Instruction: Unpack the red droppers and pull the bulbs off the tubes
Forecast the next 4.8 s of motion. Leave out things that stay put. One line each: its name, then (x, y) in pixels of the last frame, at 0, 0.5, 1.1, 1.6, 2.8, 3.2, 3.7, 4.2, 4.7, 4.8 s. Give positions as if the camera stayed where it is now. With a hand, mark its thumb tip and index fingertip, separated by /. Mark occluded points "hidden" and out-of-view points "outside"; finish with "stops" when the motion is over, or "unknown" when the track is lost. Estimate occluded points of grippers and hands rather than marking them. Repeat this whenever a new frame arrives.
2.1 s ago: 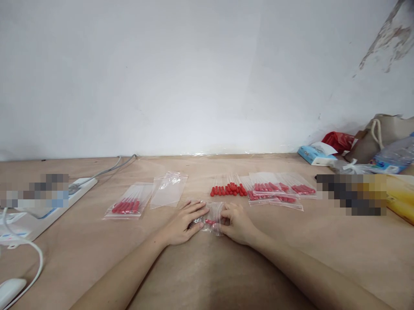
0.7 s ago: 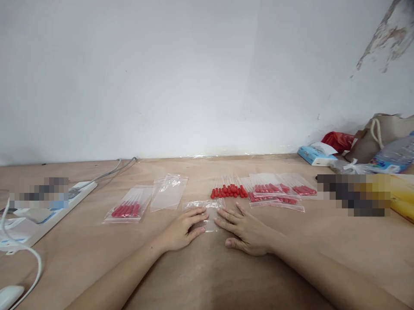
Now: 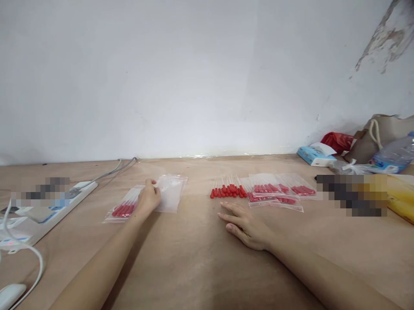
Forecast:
clear zip bag: (129, 203) (132, 204) (182, 211) (208, 222) (204, 217) stops
left hand: (160, 190)/(159, 185) (137, 193)/(127, 197) (174, 195)/(162, 184) (200, 217)/(202, 208) (219, 208)/(223, 209) (218, 208)/(220, 210) (215, 206)/(219, 209) (213, 204)/(217, 205) (215, 207)/(220, 208) (217, 210)/(220, 210)
right hand: (229, 228)/(219, 216) (229, 228)/(220, 218) (227, 226)/(221, 217) (225, 212)/(223, 216) (222, 207)/(222, 214) (222, 208)/(223, 214) (224, 205)/(225, 213) (225, 211)/(218, 211) stops

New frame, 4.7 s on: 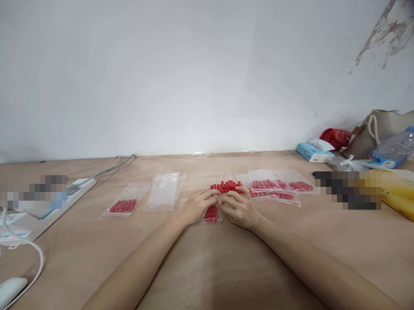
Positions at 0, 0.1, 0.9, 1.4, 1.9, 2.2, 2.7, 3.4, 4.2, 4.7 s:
bunch of red droppers: hidden hidden hidden (212, 207) (222, 201) (239, 173) (215, 187) hidden hidden hidden
left hand: (213, 203)/(218, 203) (215, 206)/(218, 205) (208, 216)/(215, 203) (207, 223)/(211, 201) (207, 223)/(211, 203) (206, 222)/(211, 205) (207, 224)/(212, 208) (207, 223)/(205, 201) stops
right hand: (225, 205)/(218, 209) (225, 206)/(218, 210) (225, 208)/(219, 209) (217, 210)/(213, 206) (228, 197)/(230, 194) (246, 170)/(248, 168) (217, 190)/(213, 189) (229, 211)/(230, 209) (216, 229)/(212, 212) (218, 231)/(211, 211)

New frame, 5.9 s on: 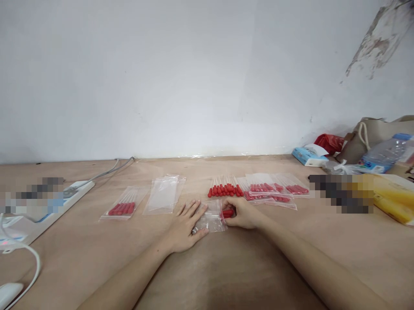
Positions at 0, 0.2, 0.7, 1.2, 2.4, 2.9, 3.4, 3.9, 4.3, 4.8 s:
clear zip bag: (207, 217) (206, 215) (200, 223) (201, 222) (167, 196) stops
clear zip bag: (124, 203) (124, 203) (124, 203) (124, 203) (124, 203) (124, 203) (120, 201) (207, 233) (219, 223) (224, 221)
bunch of red droppers: (224, 214) (230, 214) (238, 207) (246, 176) hidden hidden hidden hidden hidden hidden
left hand: (207, 230)/(208, 205) (207, 230)/(206, 207) (201, 217)/(202, 215) (210, 228)/(212, 211) (175, 193)/(174, 183) (159, 184)/(156, 180) (124, 190)/(109, 185) (219, 230)/(222, 194) (206, 215)/(200, 205) (214, 214)/(209, 202)
right hand: (228, 220)/(225, 213) (235, 220)/(233, 211) (241, 214)/(238, 209) (246, 176)/(244, 174) (233, 202)/(235, 198) (235, 204)/(234, 206) (234, 204)/(234, 207) (229, 228)/(215, 219) (229, 238)/(225, 213) (219, 211)/(204, 206)

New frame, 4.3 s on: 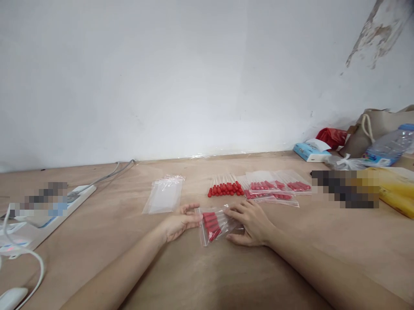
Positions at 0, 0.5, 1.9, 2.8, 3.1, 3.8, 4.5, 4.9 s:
clear zip bag: (219, 224) (223, 222) (229, 225) (228, 224) (225, 222) (226, 222) (226, 217) (224, 215)
bunch of red droppers: hidden hidden hidden hidden hidden (219, 222) (215, 216) (211, 212)
left hand: (205, 215)/(200, 205) (214, 215)/(208, 202) (214, 223)/(216, 229) (204, 219)/(212, 220) (209, 215)/(215, 214) (215, 237)/(214, 222) (215, 223)/(215, 222) (211, 217)/(213, 212)
right hand: (229, 238)/(225, 213) (218, 211)/(204, 207) (221, 211)/(215, 213) (231, 215)/(227, 209) (236, 225)/(232, 217) (235, 221)/(234, 218) (237, 222)/(230, 215) (238, 218)/(230, 213)

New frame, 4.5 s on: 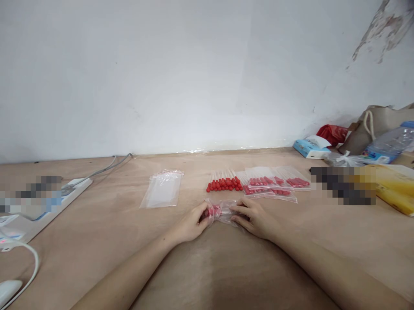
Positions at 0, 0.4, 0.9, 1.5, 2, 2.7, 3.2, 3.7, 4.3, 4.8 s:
clear zip bag: (224, 212) (222, 209) (227, 203) (226, 209) (226, 210) (226, 211) (225, 210) (224, 212) (222, 216) (220, 216)
bunch of red droppers: (213, 211) (210, 207) (193, 193) (200, 181) (204, 185) (198, 186) (200, 185) stops
small bunch of red droppers: hidden hidden (223, 208) (223, 208) (223, 208) (223, 208) (223, 208) (223, 208) (212, 211) (173, 194)
left hand: (214, 217)/(213, 217) (209, 212)/(211, 207) (190, 191)/(192, 194) (194, 187)/(202, 181) (204, 191)/(206, 187) (200, 195)/(198, 189) (205, 191)/(200, 186) (201, 210)/(203, 208) (206, 214)/(214, 209) (168, 193)/(168, 187)
right hand: (235, 217)/(228, 210) (236, 212)/(228, 208) (245, 209)/(235, 206) (246, 210)/(236, 211) (245, 210)/(235, 210) (245, 210)/(235, 211) (245, 211)/(235, 210) (243, 213)/(233, 211) (241, 221)/(230, 214) (242, 221)/(231, 214)

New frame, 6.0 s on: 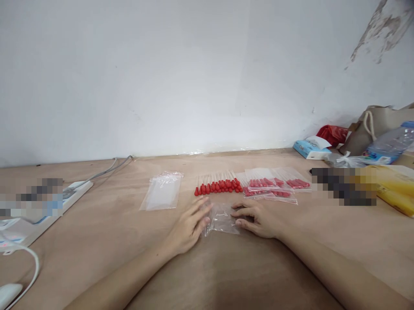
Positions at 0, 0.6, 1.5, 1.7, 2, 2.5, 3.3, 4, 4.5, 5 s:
clear zip bag: (224, 220) (220, 222) (164, 191) stops
clear zip bag of red droppers: (260, 179) (260, 179) (260, 179) (275, 179) (272, 183) (231, 215) (222, 220) (224, 227) (221, 227) (219, 219)
left hand: (205, 219)/(212, 205) (205, 216)/(207, 205) (155, 192)/(148, 182) (156, 187)/(149, 176) (197, 202)/(195, 205) (223, 210)/(219, 208) (212, 220)/(210, 212) (214, 215)/(212, 214) (211, 213)/(211, 216) (202, 213)/(206, 212)
right hand: (238, 225)/(231, 217) (241, 229)/(232, 213) (261, 187)/(256, 184) (274, 175)/(271, 173) (266, 176)/(264, 176) (226, 215)/(219, 211) (210, 214)/(199, 213) (212, 212)/(207, 215) (214, 213)/(211, 218) (222, 209)/(222, 210)

